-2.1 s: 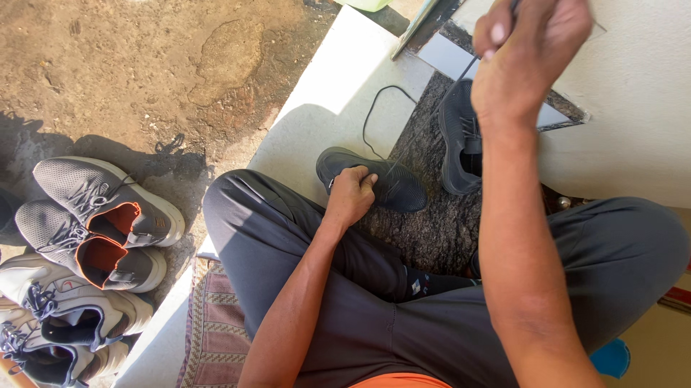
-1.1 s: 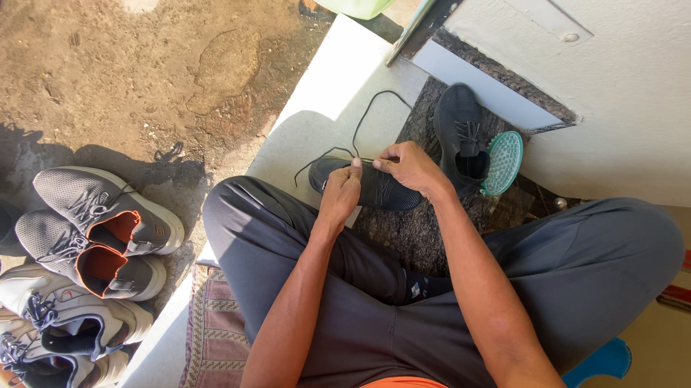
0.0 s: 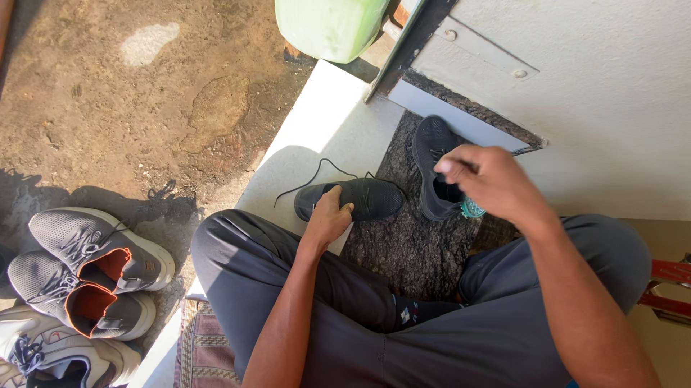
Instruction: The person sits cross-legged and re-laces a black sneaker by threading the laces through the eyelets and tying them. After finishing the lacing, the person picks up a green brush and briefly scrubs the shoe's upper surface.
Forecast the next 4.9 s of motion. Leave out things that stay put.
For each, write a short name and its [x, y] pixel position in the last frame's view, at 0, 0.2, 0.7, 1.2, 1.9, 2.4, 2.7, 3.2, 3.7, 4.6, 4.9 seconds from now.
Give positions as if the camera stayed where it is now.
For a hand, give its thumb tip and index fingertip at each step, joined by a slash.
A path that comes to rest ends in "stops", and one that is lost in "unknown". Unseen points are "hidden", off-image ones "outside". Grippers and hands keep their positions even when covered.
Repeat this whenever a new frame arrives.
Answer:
black sneaker: [352, 200] [353, 204] [351, 202] [360, 187] [366, 164] [380, 170] [379, 172] [377, 174] [374, 177] [372, 182] [373, 185]
black shoelace: [365, 179] [367, 181] [372, 183] [404, 162] [383, 149] [380, 150] [376, 154] [375, 158] [372, 160] [374, 165] [374, 169]
left hand: [352, 203]/[345, 198] [352, 206]/[343, 200] [351, 210]/[339, 197] [355, 198]/[357, 193] [347, 181]/[354, 170] [365, 191]/[373, 179] [367, 194]/[375, 180] [372, 200]/[377, 186] [371, 199]/[377, 189] [374, 210]/[376, 196] [374, 211]/[376, 192]
right hand: [442, 168]/[441, 169] [390, 188]/[379, 164] [407, 163]/[410, 163] [496, 151]/[471, 134] [463, 191]/[451, 197] [393, 184]/[386, 181] [382, 189]/[384, 188] [380, 187]/[383, 184] [380, 190]/[377, 187] [376, 193]/[384, 187] [378, 196]/[384, 190]

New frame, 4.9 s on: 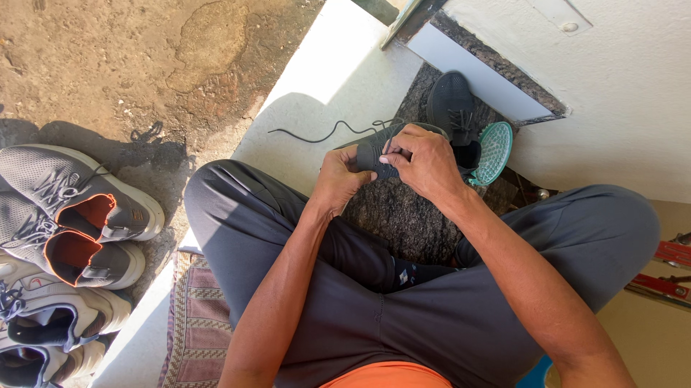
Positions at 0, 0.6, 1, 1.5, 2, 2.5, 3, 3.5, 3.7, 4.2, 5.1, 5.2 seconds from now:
black sneaker: [378, 148] [382, 147] [382, 147] [359, 143] [351, 147] [358, 143] [369, 137] [367, 131] [376, 116] [380, 113] [335, 100] [340, 101]
black shoelace: [382, 129] [384, 130] [383, 130] [375, 123] [368, 126] [368, 123] [374, 119] [372, 115] [367, 112] [368, 119] [363, 202] [372, 206]
left hand: [377, 177]/[381, 156] [376, 174]/[380, 152] [376, 175]/[380, 152] [360, 166]/[364, 144] [351, 169]/[348, 160] [360, 165]/[348, 159] [365, 160]/[360, 151] [362, 155]/[363, 149] [362, 149]/[369, 136] [335, 128]/[351, 143] [252, 120]/[315, 99] [254, 120]/[319, 99]
right hand: [383, 160]/[391, 154] [384, 160]/[395, 157] [385, 159]/[396, 159] [376, 156]/[379, 152] [369, 156]/[372, 153] [372, 153]/[376, 148] [375, 151]/[380, 145] [373, 149]/[379, 144] [380, 137]/[390, 137] [374, 147]/[380, 153] [411, 333]/[432, 334] [429, 356]/[452, 354]

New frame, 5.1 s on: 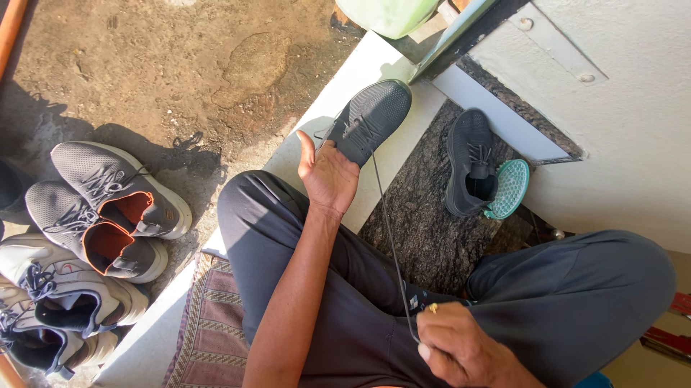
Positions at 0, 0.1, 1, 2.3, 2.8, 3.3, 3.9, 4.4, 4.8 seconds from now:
black sneaker: [369, 121] [374, 122] [392, 158] [400, 161] [404, 163] [406, 166] stops
black shoelace: [387, 216] [395, 220] [407, 170] [396, 162] [400, 165] stops
left hand: [295, 131]/[351, 118] [297, 132]/[354, 119] [364, 159]/[379, 166] [391, 168]/[394, 187] [389, 170]/[394, 185] [392, 172]/[390, 186] [394, 172]/[395, 183] [391, 174]/[382, 185] [392, 177]/[385, 187]
right hand: [423, 346]/[444, 349] [439, 371]/[462, 372] [440, 202]/[441, 190] [400, 186]/[405, 187] [398, 183]/[402, 178] [398, 186]/[402, 183] stops

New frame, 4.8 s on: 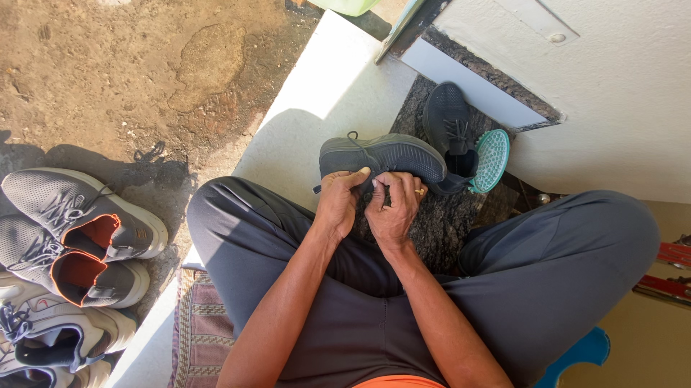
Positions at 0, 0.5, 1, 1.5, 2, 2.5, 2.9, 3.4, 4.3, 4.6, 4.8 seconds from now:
black sneaker: [382, 158] [388, 157] [369, 158] [376, 187] [384, 178] [370, 185] [374, 180] [368, 173] [371, 166] stops
black shoelace: [371, 157] [374, 156] [371, 148] [376, 158] [400, 101] [362, 155] [377, 145] [406, 159] [367, 144] stops
left hand: [365, 167]/[359, 180] [369, 167]/[367, 182] [363, 162]/[364, 187] [371, 167]/[357, 195] [346, 155]/[352, 170] [349, 154]/[355, 178] [349, 153]/[356, 173] [353, 153]/[357, 159] [362, 179]/[367, 160] stops
right hand: [375, 180]/[379, 178] [376, 172]/[381, 172] [380, 173]/[377, 161] [402, 129]/[407, 133] [457, 12]/[453, 2] [364, 168]/[373, 159] [416, 121]/[405, 138] [485, 118]/[482, 140] [382, 170]/[375, 168] stops

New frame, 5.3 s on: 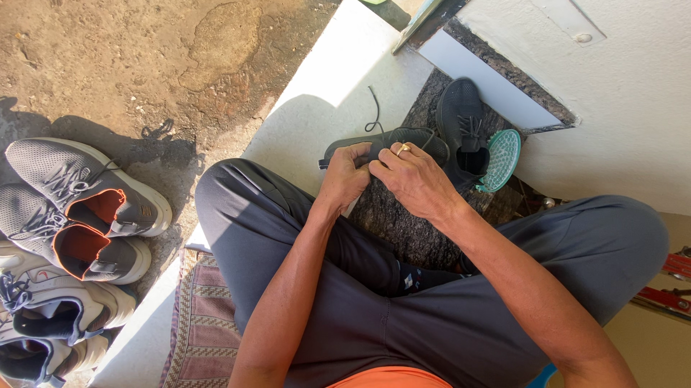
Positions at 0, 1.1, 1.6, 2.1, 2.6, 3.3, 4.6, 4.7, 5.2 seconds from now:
black sneaker: [382, 151] [386, 151] [387, 145] [389, 136] [394, 117] [385, 103] [369, 142] stops
black shoelace: [381, 130] [386, 131] [384, 129] [379, 126] [380, 119] [377, 128] [458, 177] [434, 165] [383, 147]
left hand: [369, 170]/[384, 150] [376, 173]/[389, 151] [377, 170]/[383, 147] [374, 163]/[377, 141] [357, 160]/[365, 128] [339, 151]/[353, 126] [409, 224]/[406, 187] [390, 199]/[388, 178] [374, 142]/[367, 153]
right hand: [391, 172]/[388, 174] [390, 161]/[394, 158] [388, 160]/[391, 158] [396, 164]/[386, 157] [379, 151]/[393, 153] [390, 169]/[399, 172] [554, 209]/[540, 205] [537, 207]/[528, 202] [404, 156]/[386, 168]

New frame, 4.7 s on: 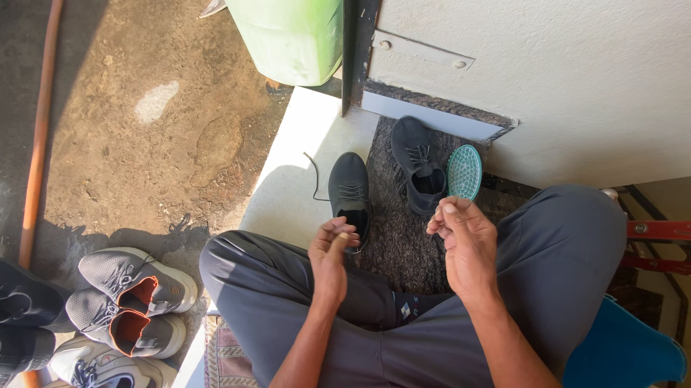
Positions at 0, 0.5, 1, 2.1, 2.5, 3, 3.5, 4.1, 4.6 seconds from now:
black shoelace: [352, 194] [350, 190] [341, 189] [330, 167] [326, 169] [326, 168] [327, 165] [332, 170] [340, 178]
left hand: [344, 231]/[343, 214] [334, 189]/[335, 198] [308, 183]/[319, 186] [302, 166]/[306, 166] [321, 169]/[325, 161] [327, 177]/[322, 162] [332, 174]/[330, 164] [332, 177]/[331, 177] [338, 186]/[337, 189]
right hand: [448, 209]/[441, 206] [373, 194]/[363, 208] [378, 165]/[366, 173] [376, 157]/[377, 146] [325, 178]/[324, 170] [333, 171]/[335, 165] [335, 170]/[337, 162] [348, 172]/[340, 159] [345, 173]/[350, 191]

